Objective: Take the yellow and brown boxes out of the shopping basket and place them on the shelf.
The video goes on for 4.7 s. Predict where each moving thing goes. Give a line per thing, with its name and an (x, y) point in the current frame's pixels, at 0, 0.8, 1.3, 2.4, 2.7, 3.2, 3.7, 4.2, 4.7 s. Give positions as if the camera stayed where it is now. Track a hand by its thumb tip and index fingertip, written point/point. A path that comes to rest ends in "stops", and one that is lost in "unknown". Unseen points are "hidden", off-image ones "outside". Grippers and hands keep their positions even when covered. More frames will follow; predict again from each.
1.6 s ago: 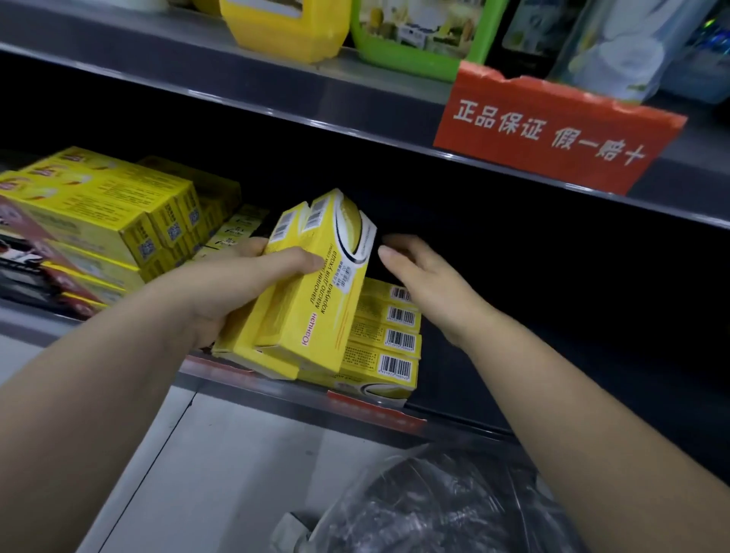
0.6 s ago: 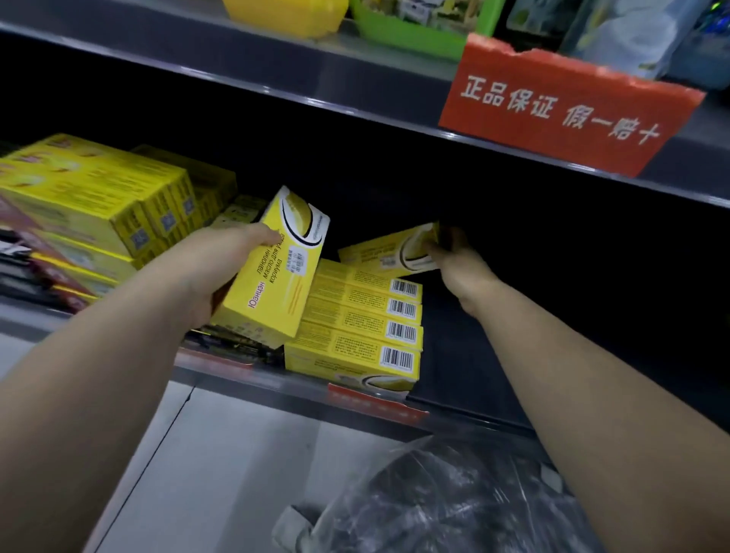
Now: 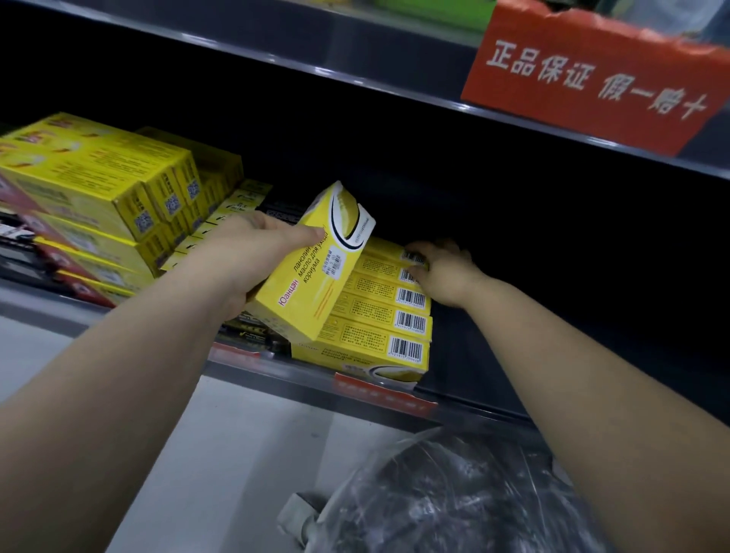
yellow box: (314, 263) (325, 257) (366, 302) (371, 231) (380, 245) (380, 245) hidden hidden hidden
left hand: (329, 231)/(308, 239) (339, 225)/(315, 229) (400, 281)/(385, 251) (388, 331)/(380, 286) (516, 336)/(519, 306) outside outside outside outside
right hand: (407, 265)/(407, 239) (362, 268)/(377, 190) (385, 299)/(377, 249) (403, 254)/(405, 232) (503, 310)/(500, 295) outside outside outside outside

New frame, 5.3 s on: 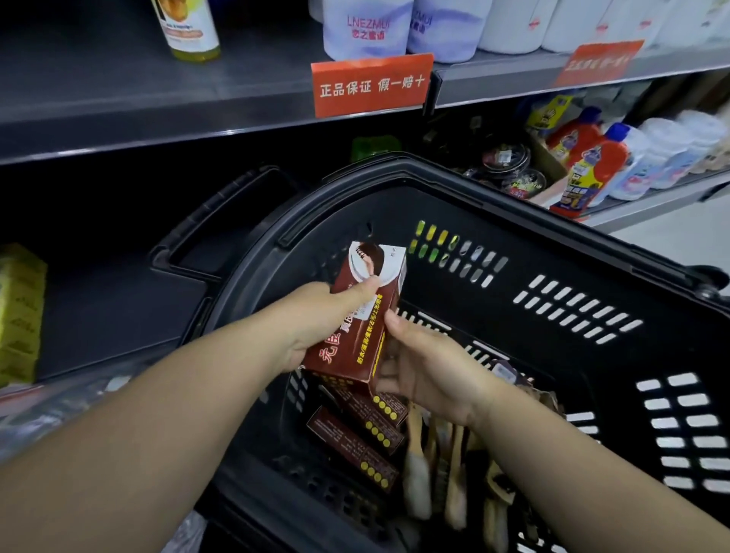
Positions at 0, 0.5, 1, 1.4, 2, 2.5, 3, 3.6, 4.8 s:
brown box: (356, 319) (342, 328) (355, 333) (370, 290) (356, 338) (354, 388) (359, 292) (388, 278) outside
brown box: hidden (386, 344) (421, 302) (399, 342) (422, 314) (413, 356) (396, 322) (430, 282) outside
brown box: (386, 405) (386, 405) (386, 405) (386, 405) (386, 405) (375, 397) (369, 393) (483, 323) outside
left hand: (385, 282)/(370, 310) (356, 298)/(323, 297) (369, 301)/(359, 317) (416, 297)/(413, 341) (376, 237)/(392, 295) (432, 358)/(403, 352) (404, 324)/(358, 306) (453, 276)/(388, 272) outside
right hand: (381, 312)/(347, 316) (405, 361)/(408, 341) (425, 332)/(421, 301) (433, 340)/(417, 306) (434, 330)/(411, 299) (431, 307)/(438, 268) (397, 418)/(397, 393) (448, 346)/(474, 344) outside/(26, 307)

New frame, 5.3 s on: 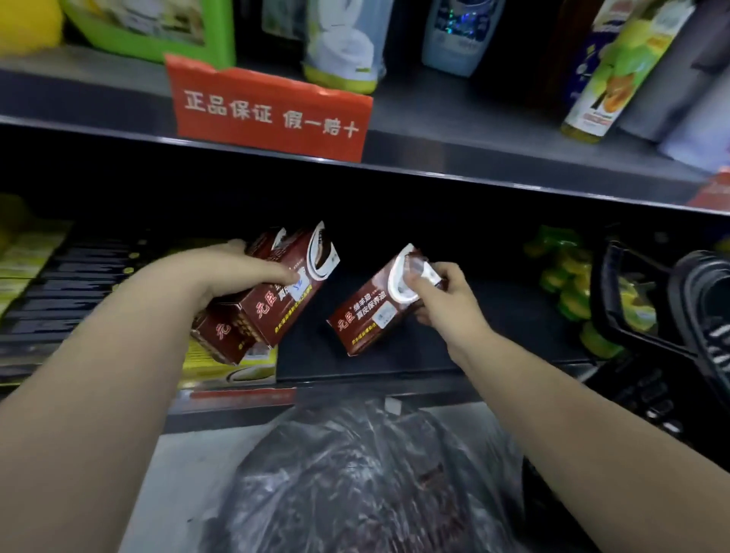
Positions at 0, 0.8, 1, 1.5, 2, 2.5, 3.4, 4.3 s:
brown box: (232, 316) (179, 332) (181, 335) (258, 324) (229, 295) (258, 286) (341, 274) (303, 299)
brown box: (287, 284) (249, 279) (253, 286) (342, 300) (333, 307) (320, 314) (298, 317) (298, 317)
brown box: (383, 300) (341, 347) (335, 351) (342, 350) stops
left hand: (300, 281)/(273, 269) (278, 285)/(252, 284) (283, 295)/(256, 291) (327, 276)/(316, 313) (259, 283)/(256, 287) (289, 276)/(265, 251) (313, 330)/(290, 270) (454, 323)/(458, 285)
right hand: (405, 275)/(420, 269) (373, 368)/(359, 335) (366, 370)/(354, 335) (373, 269)/(382, 262) (378, 304)/(374, 295) (356, 369)/(344, 302) (370, 281)/(371, 253) (469, 295)/(464, 267)

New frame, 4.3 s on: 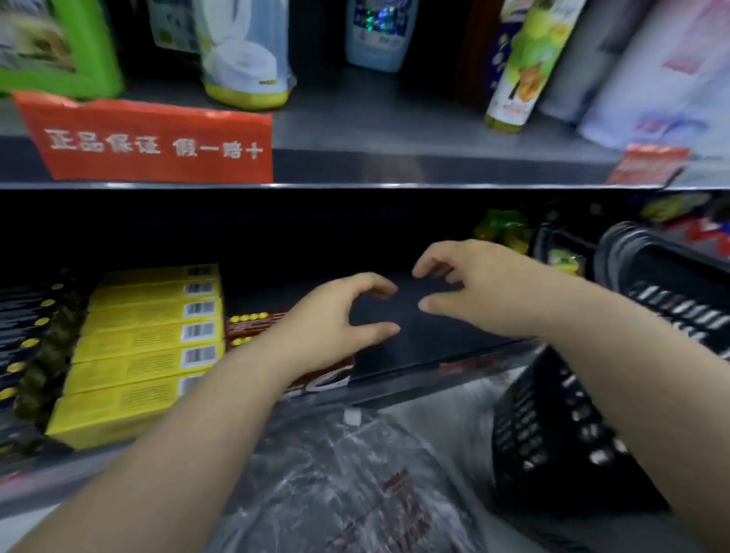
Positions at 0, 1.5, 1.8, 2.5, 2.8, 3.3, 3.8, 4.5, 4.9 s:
brown box: hidden (727, 400) outside outside outside outside (354, 324) (176, 317) (164, 337)
brown box: hidden (689, 516) (689, 516) (636, 487) outside outside (411, 347) (318, 266) (282, 293)
left hand: (402, 329)/(403, 289) (706, 375)/(667, 385) (725, 356)/(629, 316) outside/(663, 313) outside/(673, 311) outside (415, 304)/(417, 330) (225, 286)/(228, 315) (194, 300)/(192, 327)
right hand: (411, 299)/(405, 271) (657, 407)/(630, 401) (691, 395)/(678, 350) (619, 484)/(593, 460) outside outside/(721, 220) (420, 321)/(432, 211) (348, 243)/(368, 232) (300, 296)/(304, 272)

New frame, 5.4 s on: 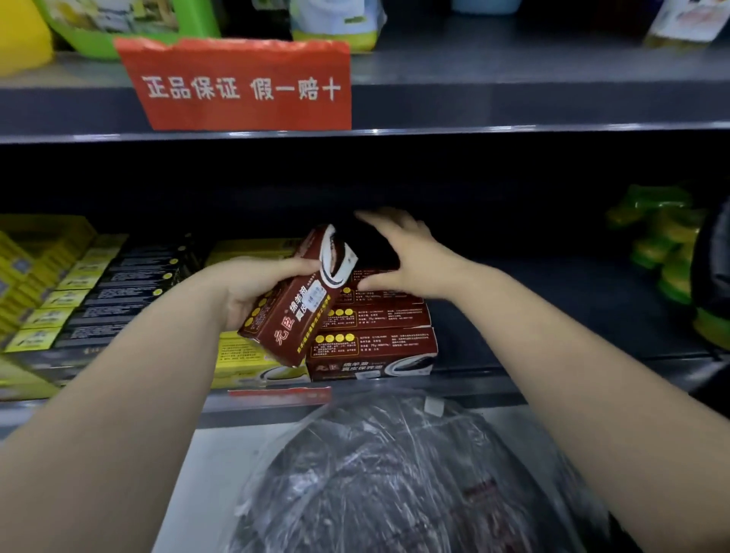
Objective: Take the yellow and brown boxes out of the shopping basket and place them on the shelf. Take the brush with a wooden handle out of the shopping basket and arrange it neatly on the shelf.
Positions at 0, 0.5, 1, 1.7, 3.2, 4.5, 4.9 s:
brown box: (299, 294) (375, 252) (353, 255) (338, 253) hidden hidden hidden
left hand: (329, 272)/(321, 292) (326, 228)/(286, 204) (366, 326)/(335, 272) (469, 259)/(468, 238) outside outside outside
right hand: (356, 283)/(355, 209) (394, 237)/(401, 209) (382, 259)/(380, 236) (468, 222)/(464, 201) outside outside outside

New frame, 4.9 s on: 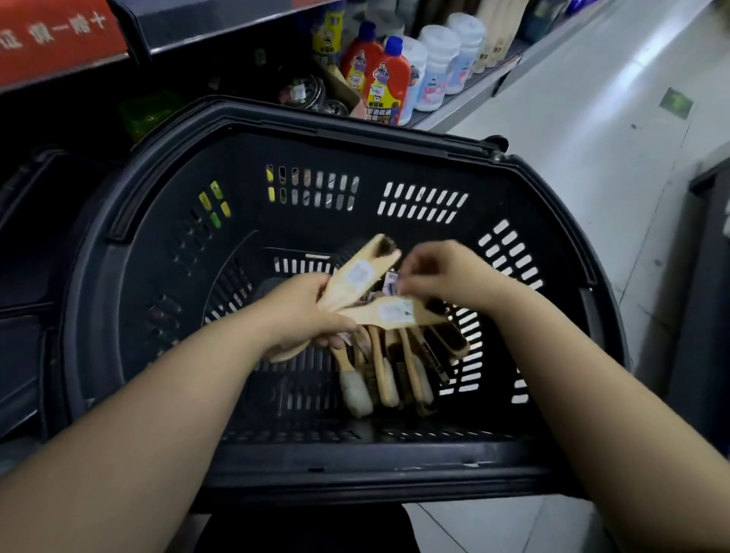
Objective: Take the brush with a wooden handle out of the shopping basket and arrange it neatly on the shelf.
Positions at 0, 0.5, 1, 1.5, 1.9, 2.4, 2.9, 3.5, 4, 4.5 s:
wooden brush with black bristles: (344, 290) (312, 279) (325, 266) (293, 269) (298, 263) (312, 247) (292, 260) (302, 261) (291, 248) (300, 254)
wooden brush with black bristles: (386, 312) (344, 278) (354, 271) (316, 270) (319, 264) hidden hidden hidden hidden hidden
wooden brush with olive-brown bristles: hidden hidden (371, 296) (337, 274) (338, 262) (353, 245) (322, 266) (333, 267) (331, 252) (327, 249)
wooden brush with black bristles: hidden hidden hidden hidden (420, 365) (394, 301) (346, 274) (363, 269) (358, 253) (355, 240)
wooden brush with white fluffy head: (413, 367) (413, 367) (413, 367) (413, 367) (413, 367) (413, 367) (413, 367) (376, 391) (353, 314) (371, 297)
left hand: (356, 329)/(358, 306) (332, 303)/(337, 299) (352, 298)/(349, 290) (330, 308)/(325, 303) (332, 311)/(324, 296) (343, 292)/(339, 278) (325, 309)/(320, 298) (334, 315)/(333, 305) (329, 292)/(323, 285) (349, 291)/(357, 294)
right hand: (394, 286)/(401, 281) (418, 362)/(435, 336) (405, 295)/(393, 263) (413, 381)/(418, 362) (412, 390)/(418, 366) (413, 283)/(402, 287) (389, 285)/(378, 300) (385, 414)/(389, 380) (378, 292)/(379, 262) (385, 246)/(382, 248)

